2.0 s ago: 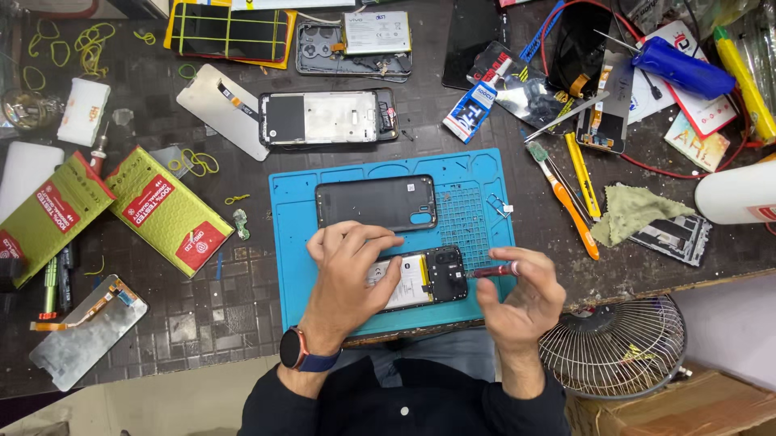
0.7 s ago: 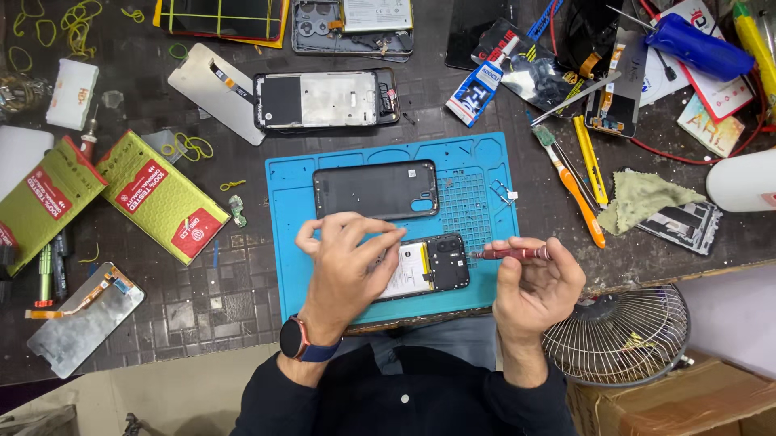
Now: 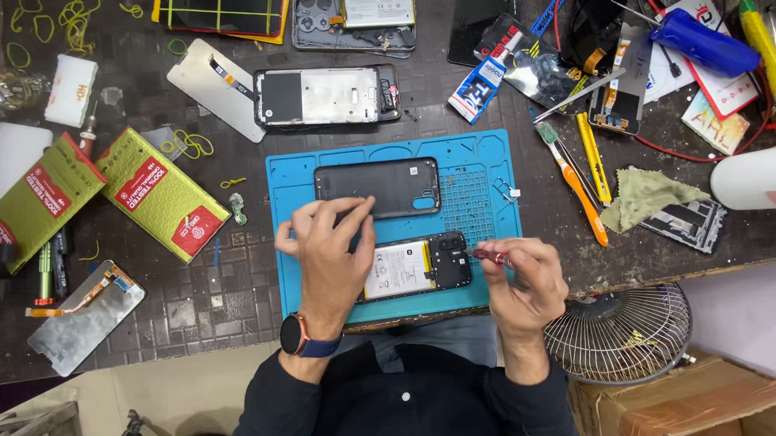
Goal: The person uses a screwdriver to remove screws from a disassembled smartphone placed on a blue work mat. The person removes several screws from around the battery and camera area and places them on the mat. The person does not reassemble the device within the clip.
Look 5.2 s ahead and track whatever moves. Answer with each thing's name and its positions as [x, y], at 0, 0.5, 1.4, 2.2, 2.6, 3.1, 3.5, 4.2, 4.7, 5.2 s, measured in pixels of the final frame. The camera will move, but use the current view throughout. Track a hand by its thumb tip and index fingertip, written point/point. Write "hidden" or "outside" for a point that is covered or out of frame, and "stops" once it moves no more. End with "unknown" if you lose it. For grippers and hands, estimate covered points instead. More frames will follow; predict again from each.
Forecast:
red precision screwdriver: [490, 256] [488, 254] [489, 250] [490, 250] [488, 252] [497, 245] [499, 245] [498, 253] [491, 255] [509, 256]
left hand: [371, 223]/[374, 203] [370, 223]/[359, 189] [373, 224]/[361, 190] [375, 226]/[362, 192] [374, 226]/[362, 194] [375, 229]/[366, 196] [375, 229]/[366, 198] [377, 233]/[368, 202] [376, 236]/[369, 206] [405, 257]/[398, 224]
right hand: [484, 258]/[511, 244] [487, 257]/[517, 248] [486, 255]/[519, 242] [473, 261]/[520, 254] [483, 258]/[519, 248] [492, 248]/[529, 240] [495, 246]/[533, 234] [488, 253]/[527, 246] [488, 260]/[523, 249] [504, 261]/[553, 246]

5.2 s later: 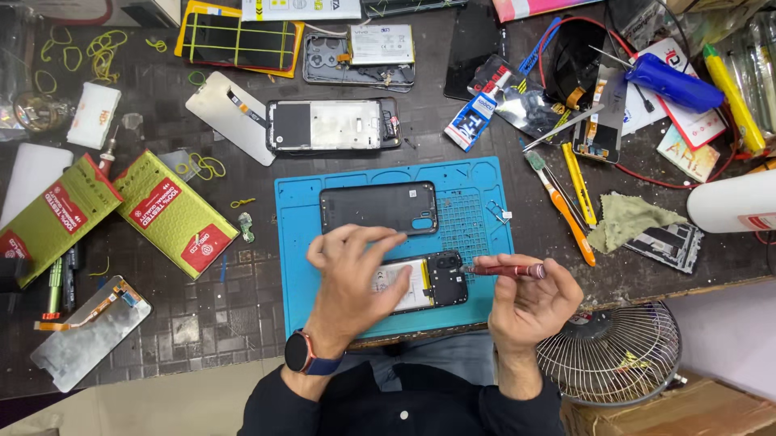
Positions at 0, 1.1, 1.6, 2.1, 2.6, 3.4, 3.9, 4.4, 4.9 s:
red precision screwdriver: [507, 270] [505, 292] [486, 299] [478, 305] [481, 306] [490, 301] [490, 300] [496, 295] [492, 304]
left hand: [408, 271]/[401, 240] [379, 216]/[381, 205] [388, 234]/[378, 198] [405, 263]/[401, 243] [407, 264]/[393, 232] stops
right hand: [503, 275]/[548, 260] [500, 297]/[543, 287] [474, 310]/[506, 303] [478, 310]/[487, 303] [486, 312]/[496, 306] [486, 305]/[514, 297] [489, 307]/[513, 301] [493, 296]/[527, 291] [490, 304]/[524, 301]

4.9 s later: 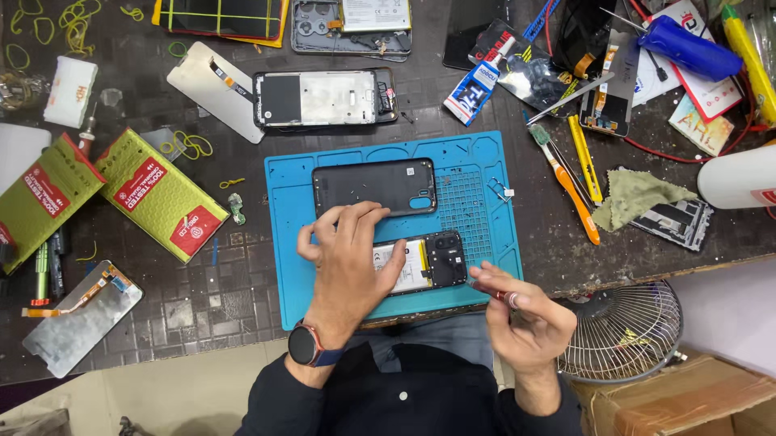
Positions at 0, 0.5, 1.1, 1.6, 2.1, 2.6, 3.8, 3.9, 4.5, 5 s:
red precision screwdriver: [492, 292] [490, 285] [513, 281] [499, 269] [499, 277] [476, 283] [478, 284] [477, 284] [483, 293] [482, 286]
left hand: [402, 245]/[386, 213] [404, 243]/[386, 213] [423, 267]/[405, 233] [436, 280]/[437, 271] [378, 212]/[383, 199] [393, 223]/[389, 193] [393, 226]/[392, 213] stops
right hand: [490, 292]/[525, 289] [481, 296]/[518, 288] [505, 281]/[556, 269] [490, 271]/[545, 255] [486, 280]/[534, 272] [471, 284]/[490, 281] [474, 287]/[493, 282] [474, 289]/[492, 283] [475, 296]/[497, 295] [475, 288]/[502, 285]

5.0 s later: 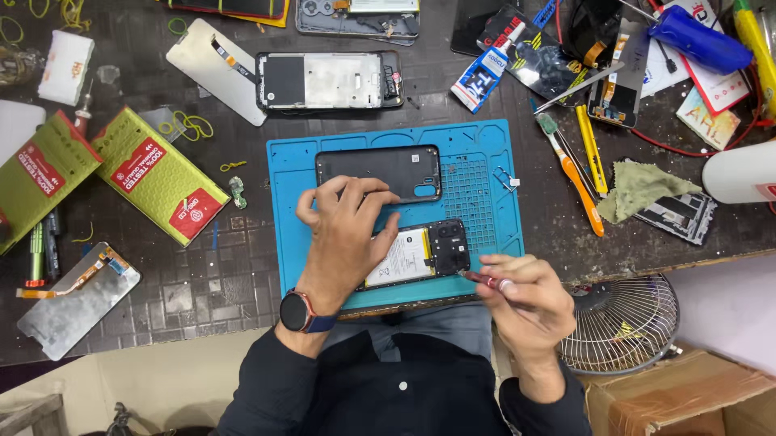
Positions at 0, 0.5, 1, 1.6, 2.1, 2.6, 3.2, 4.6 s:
red precision screwdriver: [487, 281] [485, 283] [489, 280] [490, 278] [490, 279] [492, 276] [491, 279] [465, 276]
left hand: [396, 217]/[394, 203] [396, 216]/[395, 207] [397, 217]/[395, 208] [398, 218]/[396, 211] [397, 219]/[395, 212] [397, 219]/[396, 213] [397, 219]/[395, 212] [411, 243]/[411, 229]
right hand: [480, 283]/[509, 281] [475, 288]/[502, 287] [482, 281]/[514, 278] [491, 280]/[518, 273] [479, 295]/[516, 285] [490, 276]/[526, 269] [480, 283]/[526, 276] [459, 276]/[465, 266]

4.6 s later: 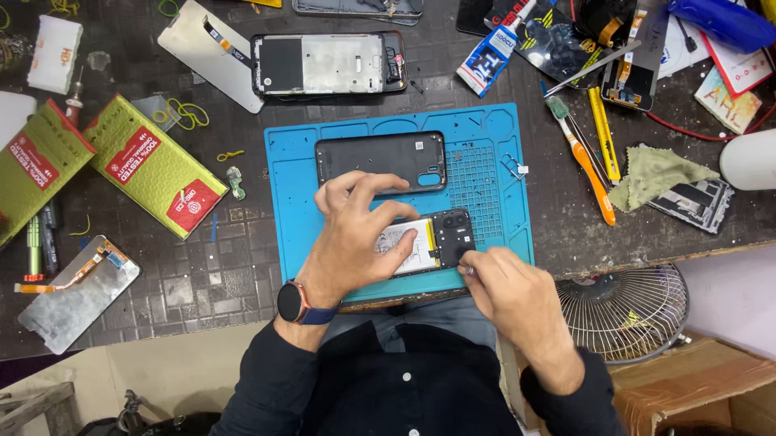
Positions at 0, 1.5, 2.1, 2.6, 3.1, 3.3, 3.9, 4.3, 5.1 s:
red precision screwdriver: [468, 270] [526, 246] [514, 262] [486, 270] [490, 266] [499, 264] [487, 245] [502, 255] [466, 272]
left hand: [412, 237]/[411, 222] [424, 280]/[425, 226] [423, 280]/[424, 231] [423, 279]/[423, 231] [423, 281]/[423, 230] [422, 281]/[423, 232] [429, 266]/[423, 241] [415, 235]/[420, 226] [388, 198]/[384, 159]
right hand: [461, 270]/[468, 260] [500, 242]/[559, 221] [485, 257]/[550, 237] [472, 276]/[500, 265] [481, 272]/[513, 267] [493, 267]/[531, 264] [481, 245]/[535, 232] [492, 250]/[550, 242] [455, 274]/[484, 274]

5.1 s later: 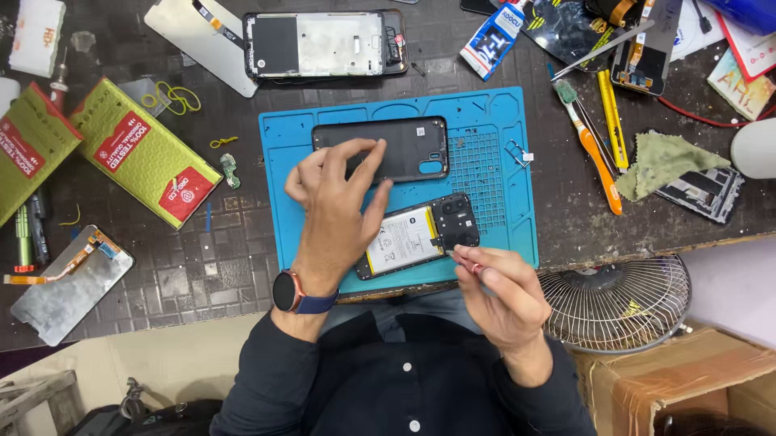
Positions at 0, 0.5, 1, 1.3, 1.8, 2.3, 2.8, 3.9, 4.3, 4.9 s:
red precision screwdriver: [469, 264] [474, 266] [476, 260] [468, 268] [473, 256] [474, 257] [475, 254] [478, 258] [480, 251] [480, 249]
left hand: [389, 187]/[386, 146] [393, 195]/[392, 156] [395, 196]/[392, 156] [395, 195]/[393, 157] [395, 197]/[392, 159] [394, 194]/[393, 160] [395, 197]/[393, 161] [395, 197]/[394, 165] [397, 196]/[396, 169] [403, 201]/[401, 181]
right hand: [458, 265]/[488, 267] [463, 269]/[485, 261] [472, 265]/[492, 253] [466, 263]/[477, 265] [465, 259]/[489, 255] [469, 260]/[492, 250] [474, 257]/[503, 249] [459, 266]/[510, 259] [463, 254]/[511, 244] [466, 253]/[514, 239]

